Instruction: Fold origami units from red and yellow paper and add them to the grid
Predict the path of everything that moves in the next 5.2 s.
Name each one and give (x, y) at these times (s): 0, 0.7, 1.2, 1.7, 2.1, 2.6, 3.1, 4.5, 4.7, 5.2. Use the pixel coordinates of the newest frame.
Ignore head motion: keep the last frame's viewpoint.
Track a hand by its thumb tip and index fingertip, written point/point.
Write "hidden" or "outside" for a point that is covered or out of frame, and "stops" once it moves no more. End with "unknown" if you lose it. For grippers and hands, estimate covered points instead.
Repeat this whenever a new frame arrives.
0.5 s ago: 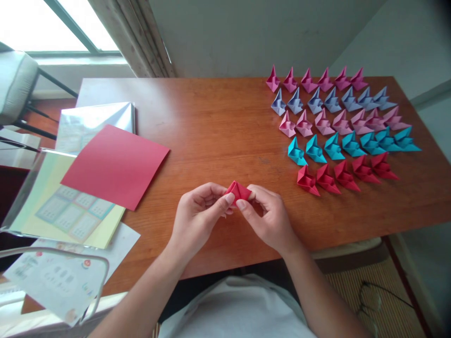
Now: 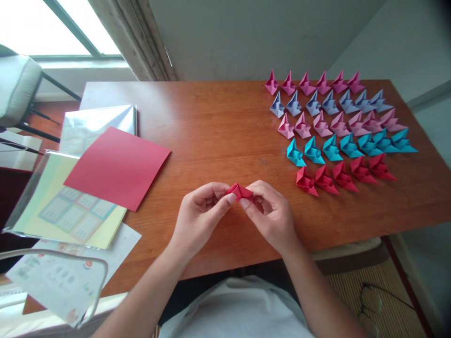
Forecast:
red origami boat: (239, 192) (239, 195) (234, 194) (235, 201) (232, 199) (225, 199) (226, 197) (233, 194) stops
left hand: (240, 197)/(237, 197) (239, 198)/(236, 192) (238, 201)/(232, 200) (238, 197)/(234, 201) (233, 194)/(230, 200) (228, 191)/(226, 196) (229, 191)/(228, 194) (240, 201)/(236, 194) (243, 204)/(236, 194) (244, 206)/(236, 199)
right hand: (242, 200)/(239, 199) (245, 198)/(243, 195) (242, 197)/(239, 206) (240, 198)/(235, 202) (238, 198)/(235, 199) (233, 204)/(227, 200) (229, 202)/(229, 199) (238, 200)/(237, 208) (240, 198)/(239, 200) (238, 195)/(236, 200)

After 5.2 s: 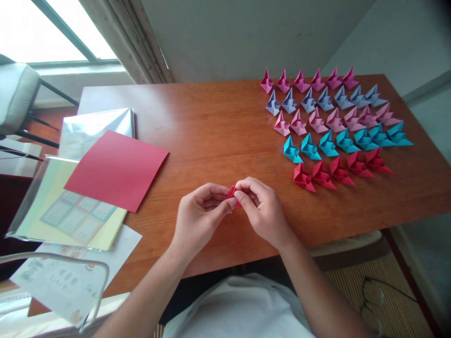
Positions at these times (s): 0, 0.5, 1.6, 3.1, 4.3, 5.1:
left hand: (241, 204)/(233, 197) (244, 208)/(236, 200) (232, 198)/(226, 192) (228, 195)/(231, 195) (226, 202)/(232, 200) (214, 196)/(218, 199)
right hand: (236, 193)/(234, 198) (237, 190)/(238, 198) (232, 199)/(235, 210) (236, 196)/(231, 197) (238, 201)/(230, 201) (258, 193)/(256, 198)

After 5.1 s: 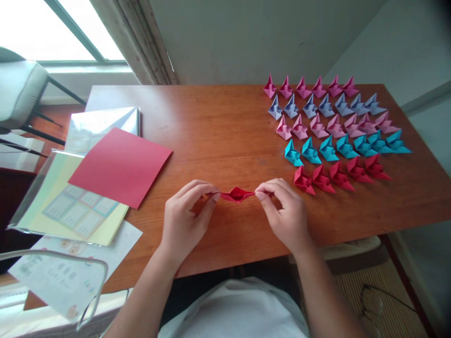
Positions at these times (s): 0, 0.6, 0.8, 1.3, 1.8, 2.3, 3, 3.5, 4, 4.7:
red origami boat: (237, 194) (238, 196) (237, 195) (236, 195) (334, 165) (405, 167) (391, 163) stops
right hand: (259, 193)/(256, 198) (256, 196)/(253, 200) (255, 197)/(252, 196) (256, 198)/(252, 196) (358, 184)/(356, 184) (410, 181)/(417, 180) (399, 176)/(403, 175) (397, 175)/(401, 175) (400, 175)/(399, 172) (399, 161)/(414, 152)

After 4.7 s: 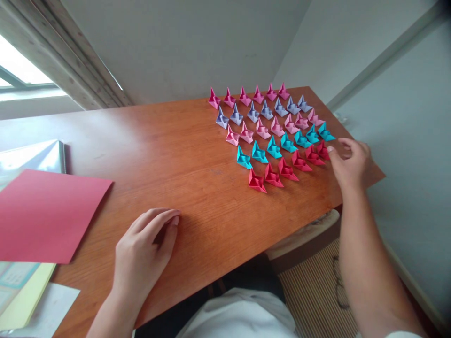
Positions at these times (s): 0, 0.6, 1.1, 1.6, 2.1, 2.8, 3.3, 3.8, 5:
red paper sheet: (44, 214) (44, 214) (44, 214) (44, 214) (47, 206) (106, 199) (120, 195) (93, 200) (197, 225)
yellow paper pack in plastic sleeve: (16, 289) (16, 289) (16, 289) (16, 289) (16, 289) outside outside (5, 282) (5, 275)
left hand: (176, 220)/(180, 218) (175, 220)/(180, 217) (176, 220)/(180, 218) (174, 221)/(179, 217) (92, 225)/(74, 206) (102, 234)/(105, 225) (111, 235)/(114, 228) (86, 262)/(30, 239) (164, 251)/(158, 223)
right hand: (329, 150)/(337, 141) (315, 141)/(322, 130) (316, 142)/(321, 130) (352, 156)/(340, 155) (217, 239)/(210, 248) (215, 241)/(207, 247) (202, 239)/(190, 229) (121, 203)/(120, 204) (223, 220)/(220, 200)

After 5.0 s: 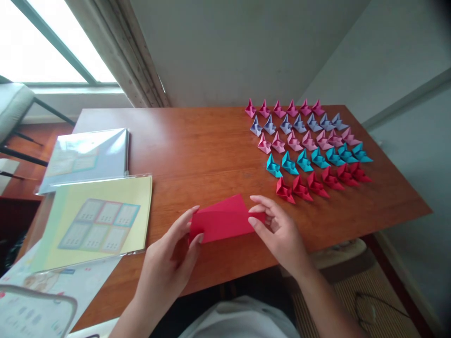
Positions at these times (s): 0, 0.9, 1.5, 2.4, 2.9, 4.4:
left hand: (197, 234)/(196, 209) (235, 249)/(236, 222) (238, 254)/(237, 226) (211, 217)/(205, 219) (206, 215)/(201, 210) (207, 216)/(202, 210)
right hand: (252, 218)/(250, 199) (249, 202)/(239, 193) (243, 210)/(242, 208) (256, 212)/(258, 209) (253, 209)/(257, 205) (255, 209)/(259, 209)

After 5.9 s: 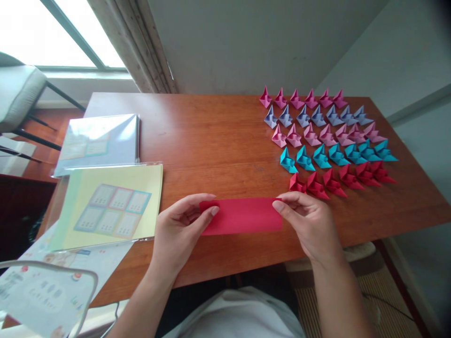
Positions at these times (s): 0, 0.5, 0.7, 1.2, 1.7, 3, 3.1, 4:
red paper sheet: (242, 215) (235, 213) (231, 213) (233, 208) (235, 209) (229, 203) (231, 205) (232, 207)
left hand: (220, 208)/(215, 200) (213, 206)/(208, 198) (205, 205)/(204, 206) (205, 199)/(207, 202) (206, 198)/(208, 202) (224, 225)/(232, 217) (230, 239)/(237, 217) (240, 287)/(236, 219)
right hand: (272, 204)/(274, 203) (265, 201)/(267, 204) (261, 200)/(262, 204) (256, 196)/(257, 199) (257, 196)/(258, 201) (244, 216)/(235, 214) (246, 229)/(234, 212) (284, 243)/(267, 216)

